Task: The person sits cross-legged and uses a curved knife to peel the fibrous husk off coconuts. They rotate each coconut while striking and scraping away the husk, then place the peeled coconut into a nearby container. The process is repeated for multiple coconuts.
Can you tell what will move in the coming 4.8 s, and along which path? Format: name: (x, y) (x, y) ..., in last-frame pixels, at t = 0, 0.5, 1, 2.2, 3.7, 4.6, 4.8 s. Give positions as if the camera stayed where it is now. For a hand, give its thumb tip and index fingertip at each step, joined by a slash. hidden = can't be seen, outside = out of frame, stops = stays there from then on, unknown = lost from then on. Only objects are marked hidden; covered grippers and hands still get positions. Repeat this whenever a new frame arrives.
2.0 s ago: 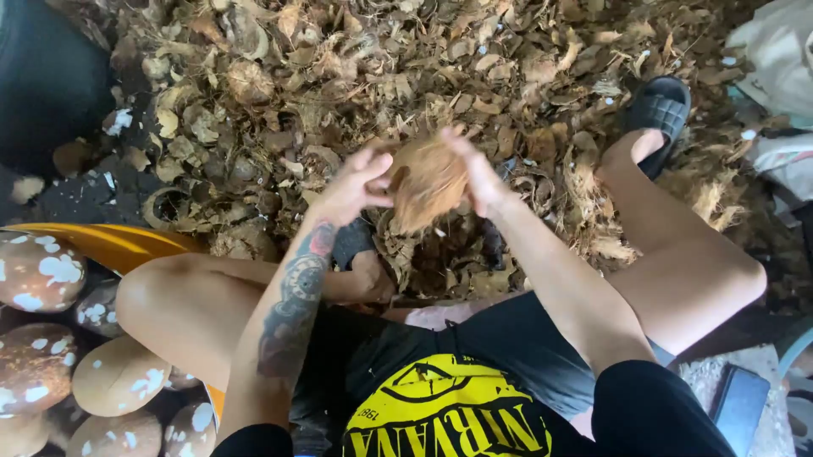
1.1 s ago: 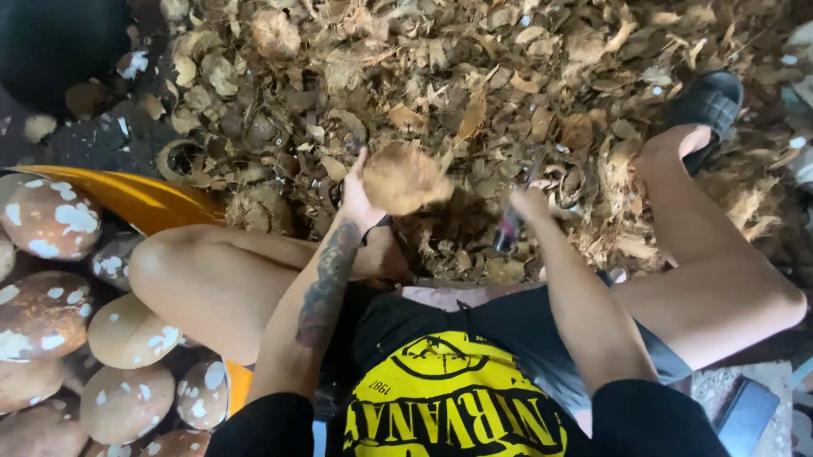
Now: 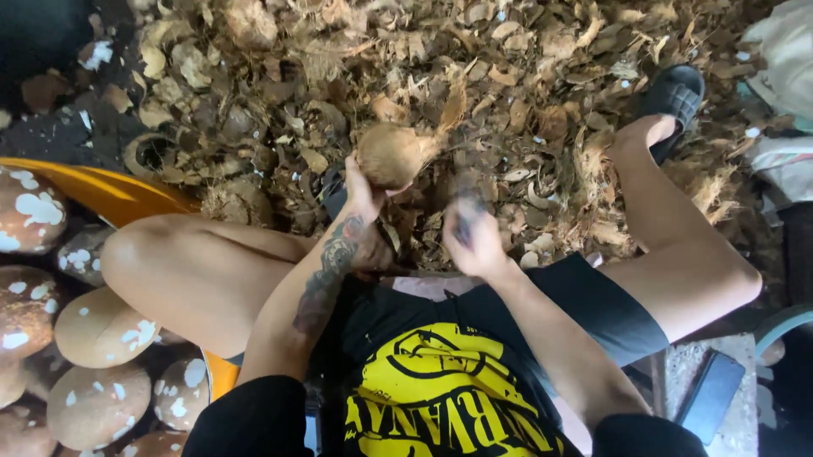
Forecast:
brown coconut: (391, 155) (391, 155) (384, 153) (408, 196) (435, 201) (415, 175) (419, 173)
curved knife with dark handle: (469, 197) (515, 210) (499, 159) hidden hidden (495, 179) (495, 179)
tuft of coconut husk fiber: hidden hidden (430, 161) (449, 165) (508, 144) (443, 123) (524, 103)
left hand: (354, 144)/(374, 149) (356, 145)/(380, 150) (354, 130)/(381, 137) (412, 151)/(428, 169) (436, 214)/(452, 161) (421, 123)/(395, 141) (412, 144)/(402, 144)
right hand: (446, 227)/(448, 225) (446, 232)/(450, 235) (477, 208)/(483, 204) (483, 114)/(450, 141) (536, 119)/(522, 124) (439, 165)/(433, 156) (493, 119)/(501, 108)

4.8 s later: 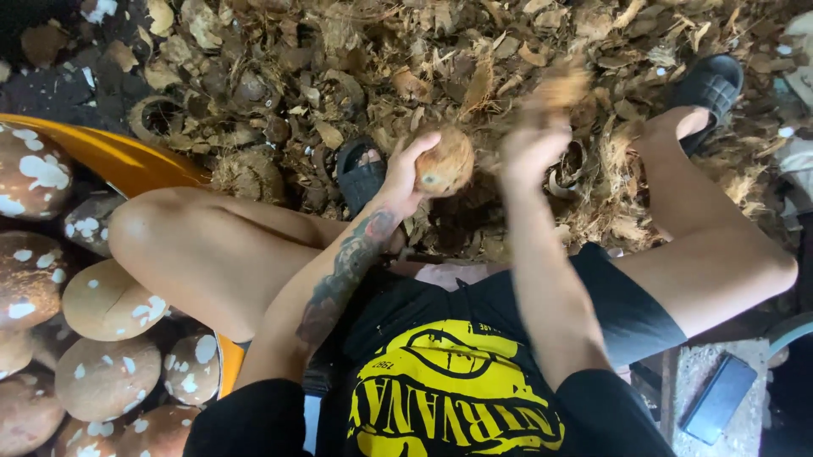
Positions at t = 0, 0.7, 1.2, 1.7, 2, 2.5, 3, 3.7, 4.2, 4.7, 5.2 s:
brown coconut: (442, 161) (426, 150) (436, 150) (432, 154) (452, 188) (435, 179) (407, 154) (399, 147) (397, 141) (399, 139) (393, 145)
curved knife with dark handle: (516, 170) (516, 170) (516, 170) (516, 170) (516, 170) (516, 170) (516, 170) (528, 150) (463, 225) (450, 197) (451, 197)
tuft of coconut husk fiber: (559, 93) (476, 135) (548, 103) (505, 130) (562, 125) (571, 113) (612, 148) hidden hidden hidden hidden
left hand: (439, 131)/(425, 129) (407, 124)/(421, 137) (411, 125)/(439, 128) (402, 130)/(439, 130) (423, 163)/(463, 161) (419, 153)/(451, 152) (368, 153)/(419, 101) (375, 123)/(399, 119) (369, 118)/(392, 113) (381, 98)/(385, 129) (370, 124)/(382, 122)
right hand: (524, 108)/(533, 97) (440, 159)/(460, 135) (513, 118)/(524, 113) (473, 134)/(480, 131) (532, 115)/(545, 104) (535, 120)/(534, 125) (597, 155)/(635, 157) (518, 171)/(514, 169) (458, 254)/(461, 270) (451, 246)/(457, 265) (451, 235)/(460, 250)

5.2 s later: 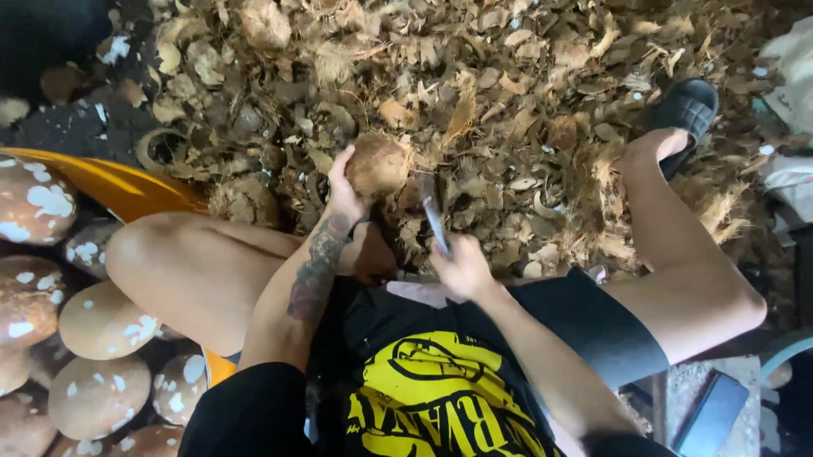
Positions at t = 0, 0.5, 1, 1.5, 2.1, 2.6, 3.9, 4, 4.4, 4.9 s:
curved knife with dark handle: (432, 213) (579, 258) (544, 292) (454, 214) (455, 213) (432, 215) (482, 204) (508, 177) (456, 237) (434, 216)
left hand: (353, 146)/(367, 144) (364, 140)/(378, 143) (378, 147)/(379, 145) (367, 140)/(384, 143) (358, 140)/(381, 142) (359, 133)/(389, 136) (356, 132)/(382, 134) (372, 131)/(388, 135) (369, 137)/(393, 138) (375, 141)/(391, 147)
right hand: (432, 250)/(441, 265) (439, 275)/(438, 275) (451, 303)/(444, 310) (442, 275)/(443, 279) (441, 267)/(439, 278) (436, 275)/(441, 293) (467, 238)/(468, 248) (470, 234)/(467, 251) (451, 255)/(449, 265) (439, 255)/(443, 267)

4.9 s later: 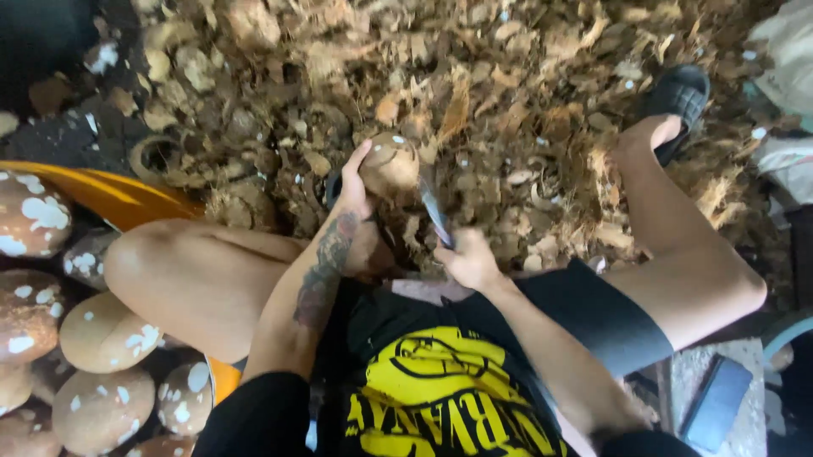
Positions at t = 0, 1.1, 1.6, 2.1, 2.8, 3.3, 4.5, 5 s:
curved knife with dark handle: (433, 209) (635, 345) (506, 176) (449, 234) (422, 212) (445, 214) (431, 219) (478, 218)
left hand: (369, 137)/(386, 143) (364, 152)/(371, 145) (346, 144)/(390, 154) (355, 141)/(378, 137) (357, 141)/(382, 139) (372, 143)/(382, 139) (382, 136)/(375, 130) (371, 140)/(388, 147)
right hand: (440, 248)/(444, 261) (462, 270)/(461, 273) (458, 258)/(452, 249) (444, 259)/(445, 268) (434, 270)/(440, 277) (446, 257)/(449, 270) (430, 257)/(431, 267) (449, 255)/(447, 253)

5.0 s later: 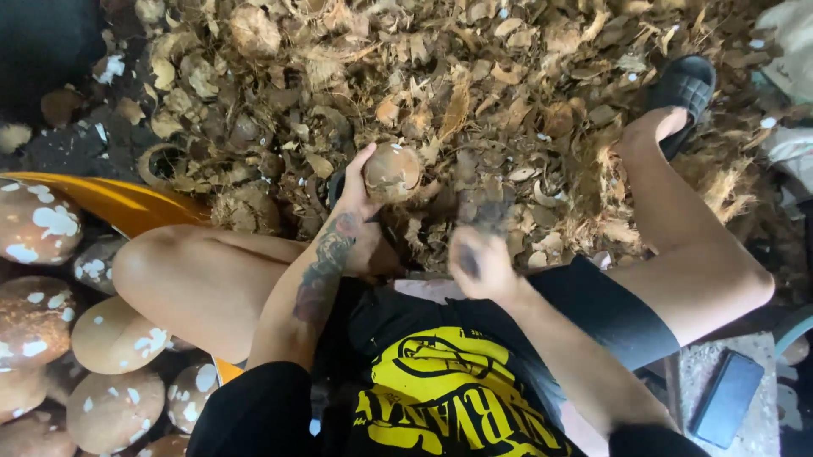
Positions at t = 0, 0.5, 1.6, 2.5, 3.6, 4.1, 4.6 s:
curved knife with dark handle: (480, 218) (668, 286) (487, 194) (411, 209) (423, 217) (592, 341) (534, 213)
left hand: (373, 144)/(390, 150) (373, 148)/(381, 157) (386, 157)/(391, 162) (372, 143)/(380, 133) (368, 145)/(386, 153) (364, 144)/(386, 157) (371, 141)/(390, 156)
right hand: (452, 256)/(450, 254) (475, 249)/(478, 267) (460, 250)/(458, 266) (401, 273)/(404, 279) (438, 264)/(447, 265) (451, 301)/(460, 305) (456, 270)/(464, 289)

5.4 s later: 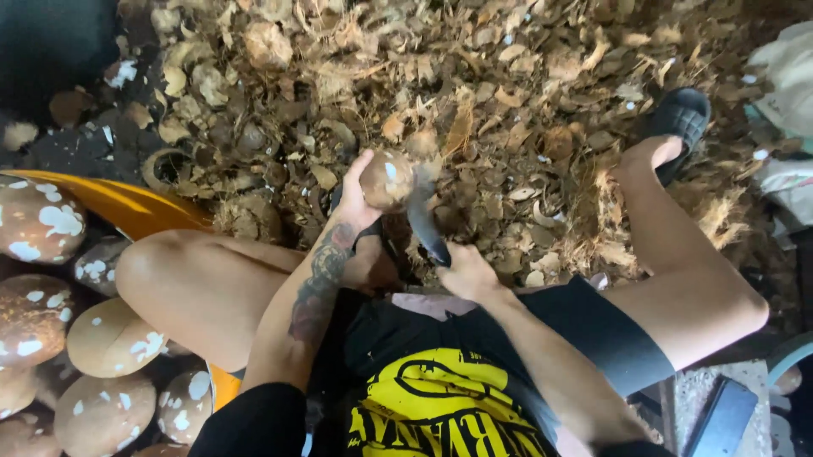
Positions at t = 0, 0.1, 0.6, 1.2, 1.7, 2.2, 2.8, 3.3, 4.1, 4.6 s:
brown coconut: (386, 180) (390, 182) (392, 184) (391, 180) (393, 177) (383, 179) (386, 177) (384, 185) (378, 182) (370, 152)
curved knife with dark handle: (423, 221) (457, 234) (431, 225) (435, 222) (519, 290) (452, 184) (436, 209) (455, 185) (479, 174) hidden
left hand: (371, 146)/(390, 157) (376, 150)/(395, 155) (376, 160)/(390, 161) (382, 156)/(373, 159) (388, 155)/(376, 158) (371, 149)/(383, 157) (372, 149)/(386, 155) (369, 151)/(386, 159) (360, 157)/(376, 159) (346, 122)/(360, 114)
right hand: (443, 272)/(444, 264) (451, 265)/(453, 274) (447, 274)/(447, 280) (425, 272)/(432, 265) (440, 264)/(438, 260) (446, 248)/(449, 247) (441, 254)/(440, 243) (459, 231)/(464, 230) (479, 210)/(496, 193) (363, 179)/(385, 125)

